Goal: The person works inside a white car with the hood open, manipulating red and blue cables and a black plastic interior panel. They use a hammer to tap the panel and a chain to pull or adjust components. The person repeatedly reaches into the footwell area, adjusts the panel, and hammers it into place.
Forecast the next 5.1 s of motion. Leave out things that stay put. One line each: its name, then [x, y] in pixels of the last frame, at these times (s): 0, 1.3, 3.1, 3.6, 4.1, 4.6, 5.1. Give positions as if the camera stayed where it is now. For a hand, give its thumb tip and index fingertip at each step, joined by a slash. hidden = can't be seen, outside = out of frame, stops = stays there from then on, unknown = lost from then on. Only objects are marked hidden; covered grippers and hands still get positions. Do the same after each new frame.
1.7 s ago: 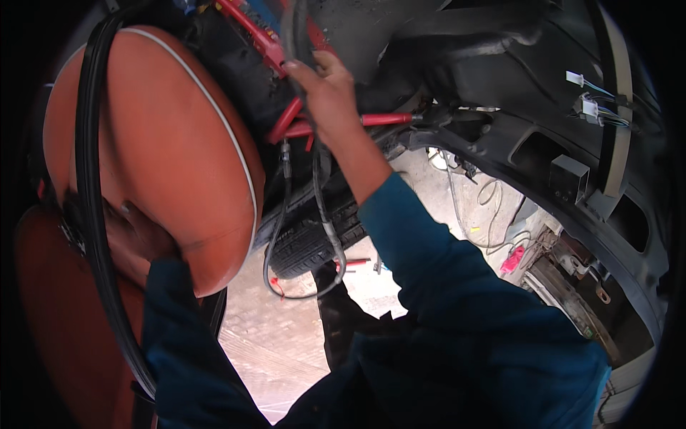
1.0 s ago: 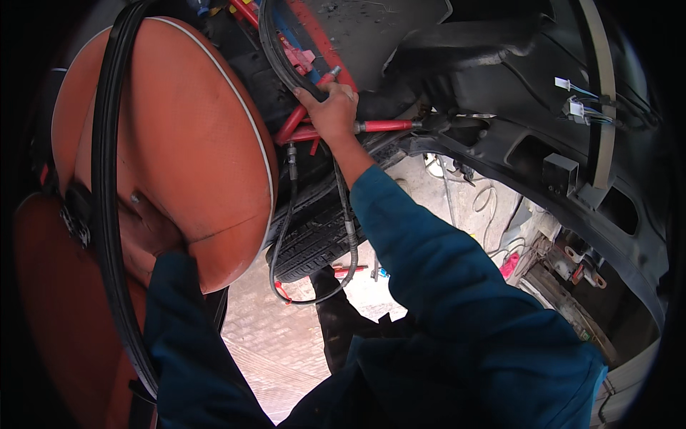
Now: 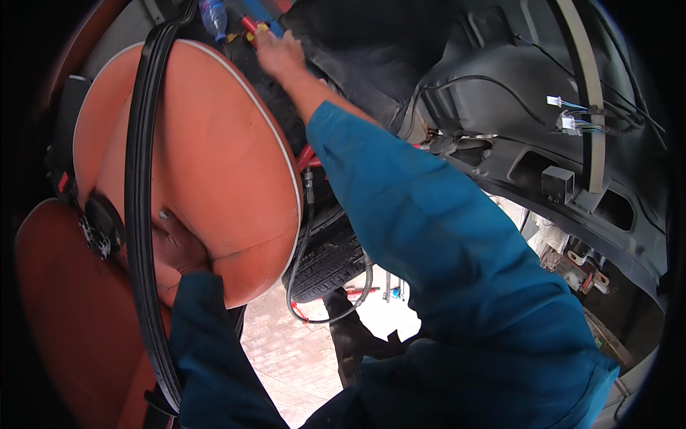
black floor mat: [370, 54] [415, 124] [415, 124] [415, 124] [415, 124] hidden hidden
left hand: [160, 207]/[138, 202] [186, 236]/[156, 218] unknown
right hand: [258, 27]/[267, 35] [424, 292]/[425, 290] unknown

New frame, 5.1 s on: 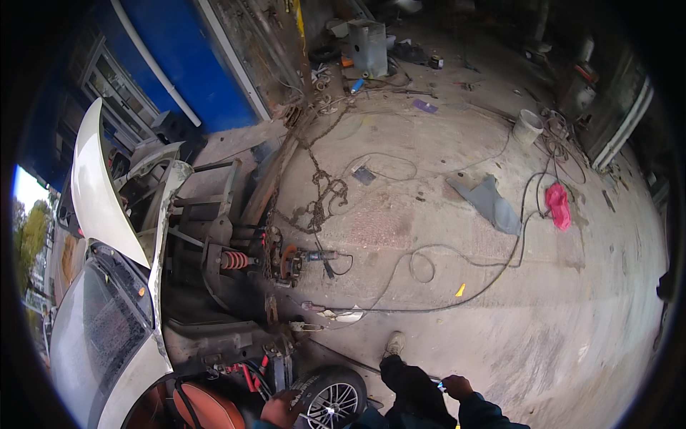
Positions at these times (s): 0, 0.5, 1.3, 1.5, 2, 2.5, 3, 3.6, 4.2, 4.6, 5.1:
metal hammer: hidden hidden hidden hidden hidden [416, 378] [416, 378] [416, 378] [418, 359] [416, 379] [460, 351]
left hand: [300, 403]/[295, 393] [321, 423]/[317, 424] [359, 425]/[364, 428] [381, 423]/[387, 425] outside outside/[528, 427] outside [486, 424]/[481, 426] [465, 424]/outside [468, 424]/[461, 427] outside
right hand: [443, 387]/[443, 384] [466, 413]/[465, 415] [506, 329]/[505, 332] [522, 305]/[521, 308] [550, 240]/[550, 242] [531, 275]/[533, 276] [523, 269]/[525, 267] [442, 337]/[444, 336] [430, 362]/[430, 358] [436, 356]/[441, 350] [471, 340]/[480, 344]

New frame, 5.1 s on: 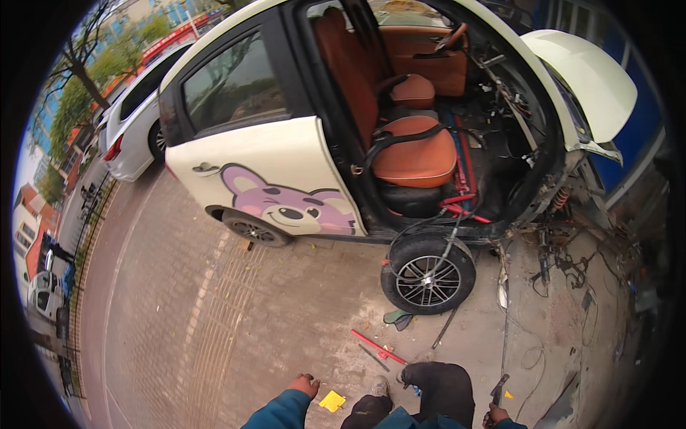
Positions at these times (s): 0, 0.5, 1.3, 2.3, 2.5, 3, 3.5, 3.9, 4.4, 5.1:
metal hammer: [497, 394] [465, 373] [465, 257] [502, 188] [501, 195] [462, 190] [474, 184] [470, 181] [454, 170] [461, 169]
black floor mat: [495, 156] [495, 156] [495, 156] [506, 173] [510, 180] stops
left hand: [320, 381]/[312, 378] [366, 290]/[360, 286] [446, 138]/[442, 130] [439, 140]/[438, 133] [440, 141]/[439, 132] [439, 145]/[441, 134] [442, 143]/[444, 134] [444, 139]/[442, 131] stops
right hand: [487, 405]/[483, 414] [451, 392]/[451, 398] [451, 289]/[450, 296] [493, 204]/[491, 213] [488, 206]/[483, 212] [462, 210]/[465, 213] [485, 213]/[494, 218] [498, 201]/[505, 200] [482, 195]/[489, 191] [488, 182]/[495, 181]

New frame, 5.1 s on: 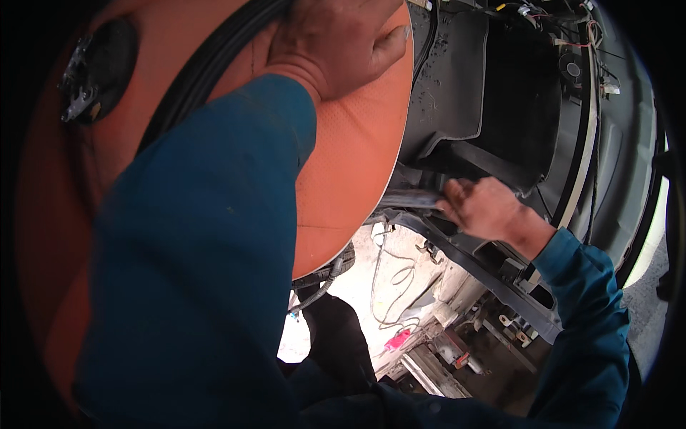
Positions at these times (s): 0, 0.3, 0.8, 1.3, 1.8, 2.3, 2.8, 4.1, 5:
metal hammer: [407, 199] [422, 191] [406, 205] [385, 194] [372, 190] [418, 187] [412, 194] [412, 171] [410, 194]
black floor mat: [466, 145] [466, 145] [466, 145] [460, 155] [419, 103] [428, 108] [423, 110] [419, 102] [420, 105]
left hand: [396, 30]/outside [396, 27]/outside [384, 31]/outside [442, 162]/[484, 118] [440, 69]/[429, 50] [440, 49]/[438, 43] [435, 45]/[433, 38] stops
right hand: [443, 205]/[458, 194] [445, 205]/[458, 211] [404, 231]/[405, 239] [362, 211]/[366, 216] [370, 206]/[358, 206] [406, 210]/[413, 217] [394, 202]/[394, 219] [390, 189]/[386, 206] [386, 195]/[371, 212]

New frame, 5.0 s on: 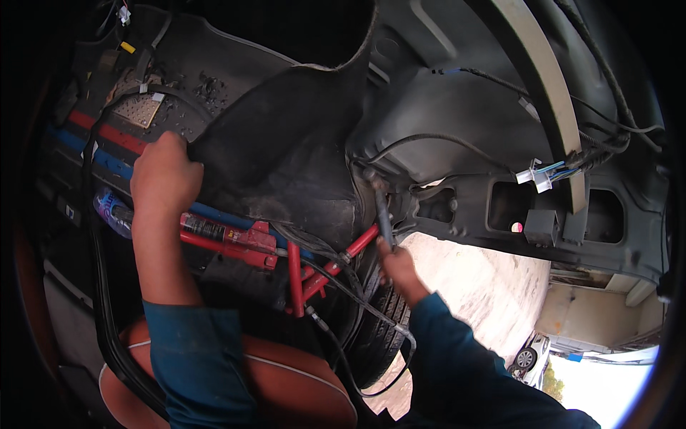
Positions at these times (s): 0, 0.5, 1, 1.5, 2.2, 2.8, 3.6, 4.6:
metal hammer: [383, 210] [359, 214] [346, 217] [337, 218] [307, 235] [370, 204] [370, 212] [371, 229]
right hand: [367, 245]/[375, 265] [367, 250]/[376, 264] [363, 259]/[376, 263] [349, 261]/[359, 269] [356, 289]/[369, 272] [386, 270]/[394, 272] [393, 282]/[400, 280] [386, 292]/[399, 286]

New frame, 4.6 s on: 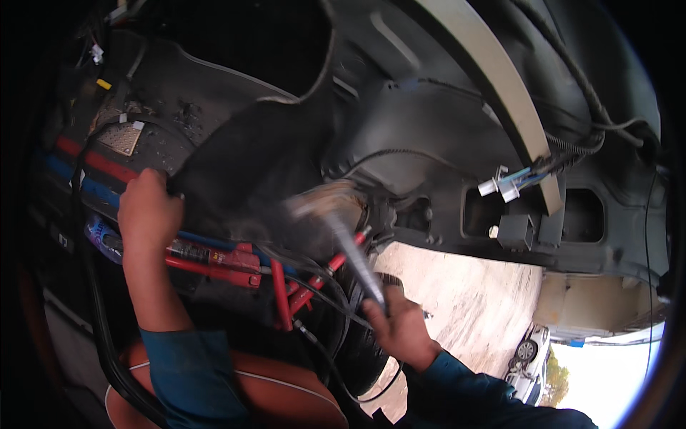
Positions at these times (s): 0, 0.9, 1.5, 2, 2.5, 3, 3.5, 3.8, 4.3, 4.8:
metal hammer: [347, 243] [384, 243] [368, 228] [372, 241] [330, 274] [373, 239] [259, 283] [368, 247] [383, 226] [377, 239]
left hand: [170, 199]/[162, 188] [170, 199]/[160, 189] [172, 201]/[161, 191] [169, 202]/[162, 189] [171, 198]/[159, 187] [168, 198]/[155, 190] [160, 200]/[144, 183] [162, 202]/[147, 188] stops
right hand: [366, 304]/[379, 297] [378, 281]/[392, 286] [375, 267]/[387, 273] [388, 272]/[402, 275] [332, 330]/[344, 321] [360, 267]/[358, 267] [319, 342]/[307, 332] [364, 286]/[356, 280] [369, 258]/[361, 255] [363, 287]/[356, 280]

